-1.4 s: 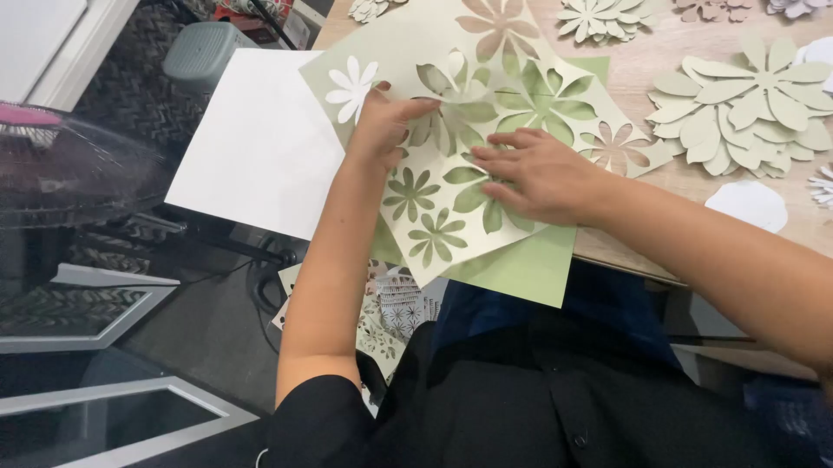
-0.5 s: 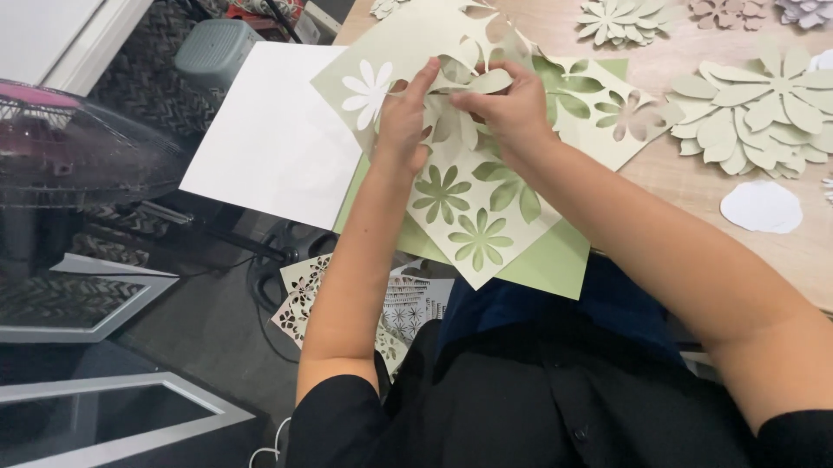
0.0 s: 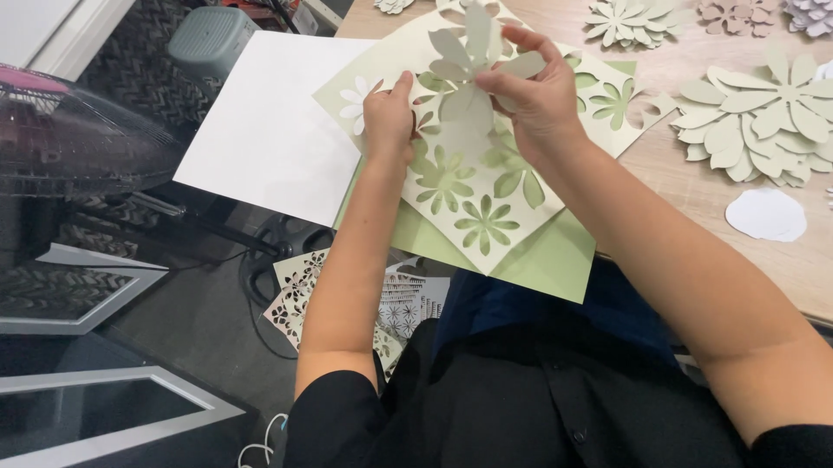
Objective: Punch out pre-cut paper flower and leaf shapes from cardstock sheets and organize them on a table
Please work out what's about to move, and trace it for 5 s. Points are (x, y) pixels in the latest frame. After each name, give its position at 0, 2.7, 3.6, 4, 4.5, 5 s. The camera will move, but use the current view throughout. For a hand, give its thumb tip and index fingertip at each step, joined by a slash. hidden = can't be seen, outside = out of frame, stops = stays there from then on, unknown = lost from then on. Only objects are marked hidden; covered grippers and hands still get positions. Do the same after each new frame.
large pale green paper flower: (476, 75) (790, 105) (778, 78) (752, 87) hidden hidden
round white paper cutout: (765, 214) (765, 214) (765, 214) (765, 214) (764, 281) outside
left hand: (405, 71)/(405, 108) (227, 280)/(214, 290) (719, 170)/(750, 2) (738, 134)/(758, 24) (804, 180)/outside (768, 191)/(822, 72)
right hand: (474, 81)/(506, 33) (776, 127)/(821, 35) (803, 67)/(788, 1) (763, 199)/(779, 158) (795, 306)/(739, 274) outside

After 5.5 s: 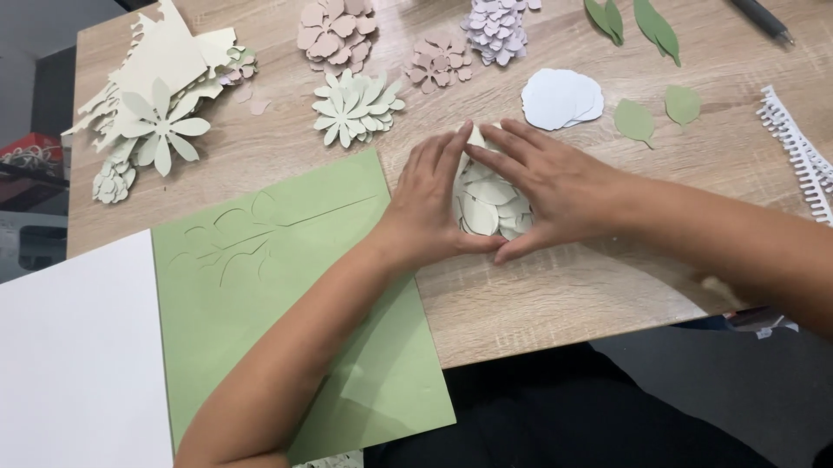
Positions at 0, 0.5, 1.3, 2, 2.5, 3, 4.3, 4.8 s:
stack of large pale green paper flowers: (492, 195) (509, 201) (526, 187) (525, 179) (528, 173) (524, 173) (540, 165) (558, 93)
left hand: (503, 248)/(470, 126) (506, 258)/(499, 130) (527, 259)/(513, 124) (534, 247)/(498, 122) (540, 245)/(488, 121) (543, 247)/(482, 121) (552, 264)/(491, 117) (489, 212)/(468, 147)
right hand: (496, 267)/(467, 144) (511, 269)/(493, 150) (556, 257)/(544, 122) (520, 190)/(509, 147) (510, 196)/(503, 170) (507, 202)/(497, 183) (527, 181)/(542, 181) (579, 106)/(567, 61)

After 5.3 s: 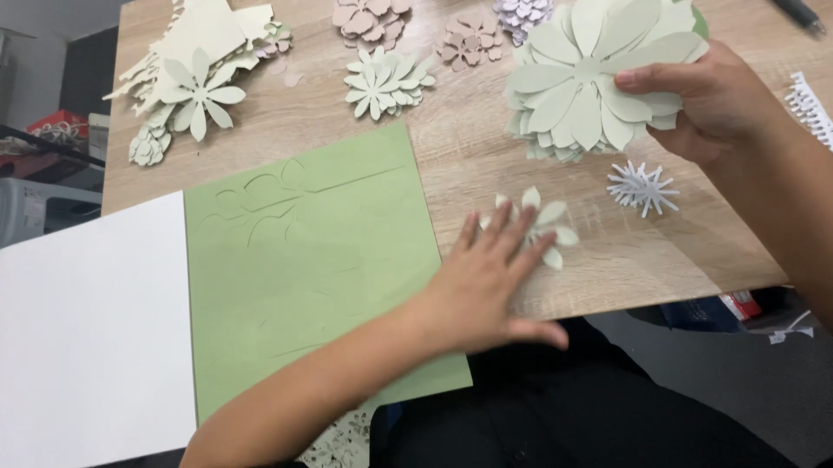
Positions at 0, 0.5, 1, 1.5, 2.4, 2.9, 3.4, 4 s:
stack of large pale green paper flowers: (599, 75) (520, 112) (466, 97) (460, 110) (487, 132) (443, 98) (419, 96) (397, 92)
pile of medium pale green paper flowers: hidden hidden (478, 163) (480, 175) (503, 169) (488, 161) (497, 160) (500, 178)
left hand: (568, 342)/(556, 227) (553, 169)/(534, 99) (446, 104)/(465, 127) (430, 124)/(447, 119) (522, 174)/(491, 116) (420, 122)/(434, 117) (396, 113)/(410, 114) (369, 94)/(373, 90)
right hand: (619, 85)/(610, 39) (528, 114)/(526, 112) (513, 122)/(501, 106) (515, 152)/(505, 133) (506, 154)/(513, 130) (517, 167)/(512, 110) (516, 156)/(507, 117) (515, 134)/(517, 133)

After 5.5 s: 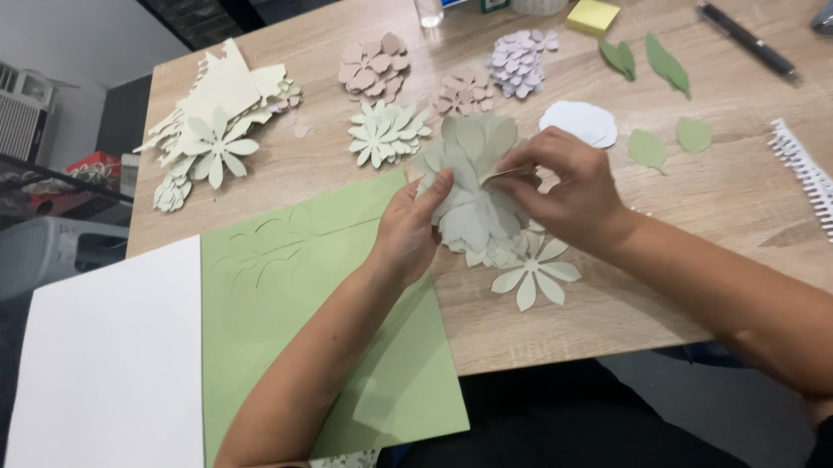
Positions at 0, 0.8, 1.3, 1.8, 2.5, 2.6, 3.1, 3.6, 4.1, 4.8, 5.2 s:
stack of large pale green paper flowers: (474, 175) (461, 183) (398, 169) (422, 177) (357, 180) (325, 175) (199, 188) (213, 202) (230, 193) (264, 100) (248, 51)
pile of medium pale green paper flowers: (495, 242) (495, 242) (495, 242) (495, 242) (495, 242) (495, 242) (495, 242) (495, 242) (495, 242) (480, 217) (507, 222)
single pale green eight-petal flower: (534, 266) (534, 266) (534, 266) (534, 266) (534, 266) (534, 266) (534, 266) (534, 266) (553, 341) hidden hidden
medium pale green paper flower: (510, 173) (502, 185) (495, 179) (498, 223) (498, 223) hidden hidden hidden hidden hidden hidden
medium pale green paper flower: hidden hidden hidden (429, 180) (480, 170) (474, 214) (481, 214) (481, 214) (481, 214) hidden hidden
left hand: (449, 168)/(468, 182) (426, 167)/(450, 175) (393, 185)/(382, 159) (424, 204)/(391, 167) (348, 206)/(329, 176) (318, 201)/(294, 171) (205, 220)/(156, 194) (218, 236)/(182, 216) (234, 225)/(197, 195) (264, 118)/(239, 95) (260, 75)/(231, 55)
right hand: (491, 180)/(499, 168) (497, 188)/(501, 182) (509, 214)/(511, 211) (435, 209)/(419, 125) (493, 169)/(510, 173) (494, 231)/(509, 233) (494, 264)/(470, 184) (521, 236)/(511, 187) (598, 380)/(566, 360) (471, 269)/(446, 194) (372, 112)/(355, 80)

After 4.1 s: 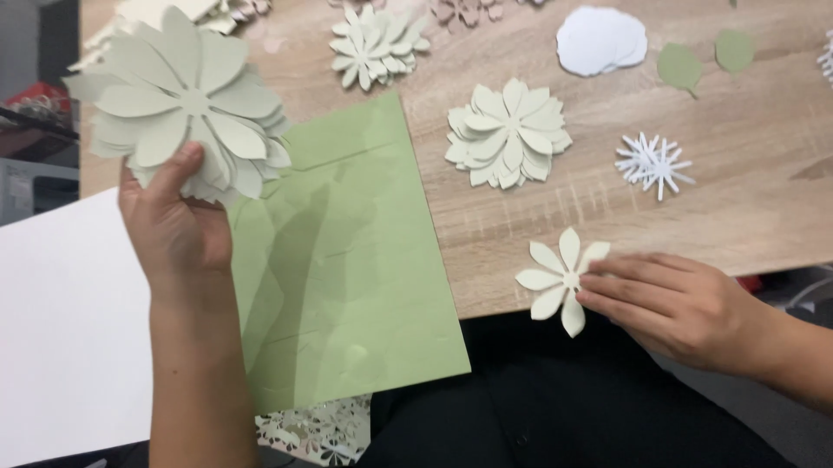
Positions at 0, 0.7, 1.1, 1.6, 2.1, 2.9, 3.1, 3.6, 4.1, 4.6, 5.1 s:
stack of large pale green paper flowers: (189, 107) outside outside outside outside outside outside outside outside (319, 2) (316, 11)
pile of medium pale green paper flowers: (508, 133) (494, 143) (520, 150) stops
pile of small pale green paper flowers: (377, 45) (377, 45) (377, 45) (377, 45) outside (371, 29) (362, 38) (428, 40) stops
pile of small dusty pink paper flowers: (466, 10) (466, 10) (466, 10) (466, 10) (466, 10) outside outside stops
pile of cream paper scraps and flowers: (156, 13) (156, 13) (156, 13) (156, 13) (156, 13) (156, 13) (156, 13) (156, 13) (69, 7) (103, 25) (163, 44)
left hand: (197, 147)/(147, 108) (224, 7)/outside outside (207, 15)/outside (220, 9)/outside (225, 3)/outside (222, 0)/outside outside (312, 4)/outside outside (312, 28)/outside
right hand: (616, 319)/(582, 299) (478, 203)/(451, 116) (362, 8)/outside outside (319, 46)/outside outside (331, 32)/outside outside outside outside (454, 105)/(423, 53)

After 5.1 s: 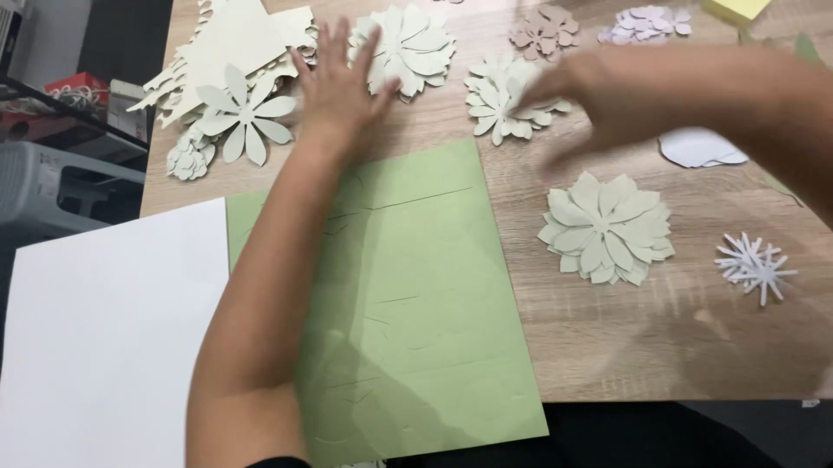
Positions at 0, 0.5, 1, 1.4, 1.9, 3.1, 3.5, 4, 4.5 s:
pile of medium pale green paper flowers: (605, 229) (583, 202) (625, 204) (625, 204) (632, 200) (591, 217) (593, 205) (568, 195) (568, 195)
white spiky paper flowers: (755, 268) (755, 268) (755, 268) (744, 255) (730, 251) (596, 124) stops
short dark green paper leaves: (758, 50) (758, 50) (758, 50) (758, 50) (758, 50) (758, 50) (758, 50) (758, 50) (728, 46)
left hand: (402, 77)/(376, 25) (516, 439)/(503, 311) (500, 452)/(489, 360) (502, 451)/(489, 363) (659, 315)/(662, 228) (674, 269)/(644, 194) (675, 241)/(651, 181) (778, 239)/(739, 157) (781, 214)/(719, 131)
right hand: (542, 174)/(510, 116) (563, 254)/(529, 188) (703, 256)/(673, 189) (732, 302)/(710, 249) (725, 292)/(698, 248) outside outside (768, 237)/(789, 160) (697, 102)/(714, 53)

